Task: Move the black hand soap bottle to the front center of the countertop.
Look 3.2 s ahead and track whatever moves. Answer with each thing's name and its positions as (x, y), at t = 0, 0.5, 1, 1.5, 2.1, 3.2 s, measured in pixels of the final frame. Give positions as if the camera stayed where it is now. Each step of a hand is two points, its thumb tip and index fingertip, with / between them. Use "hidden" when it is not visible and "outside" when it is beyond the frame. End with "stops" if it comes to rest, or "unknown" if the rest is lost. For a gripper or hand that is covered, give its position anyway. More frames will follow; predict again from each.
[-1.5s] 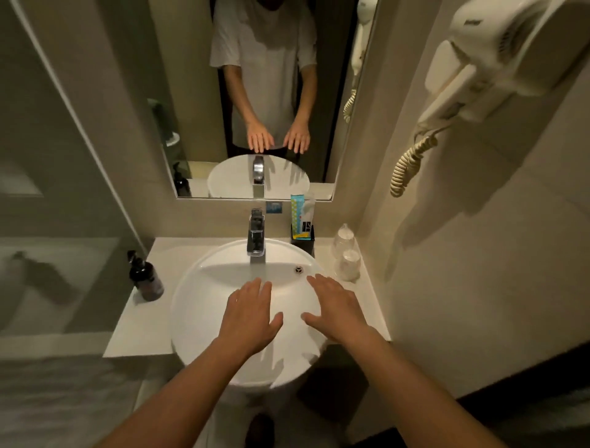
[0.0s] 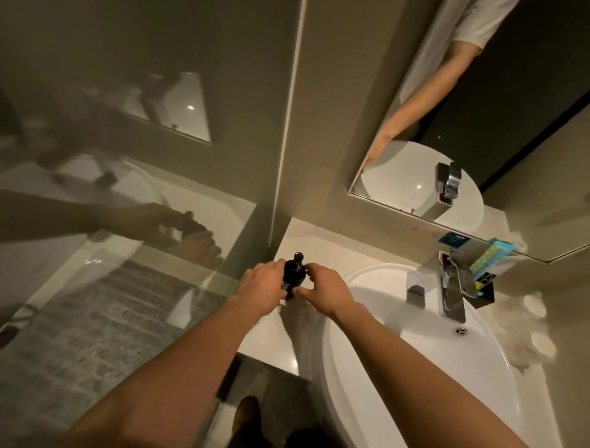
black hand soap pump bottle: (293, 274) (296, 271) (345, 242) (376, 237) stops
left hand: (285, 291)/(283, 269) (285, 282)/(284, 269) (334, 251)/(333, 237) (364, 245)/(367, 230) (365, 244)/(368, 233) (365, 243)/(361, 233)
right hand: (295, 290)/(304, 272) (297, 282)/(300, 268) (345, 255)/(346, 242) (374, 249)/(374, 236) (373, 247)/(378, 239) (378, 250)/(389, 241)

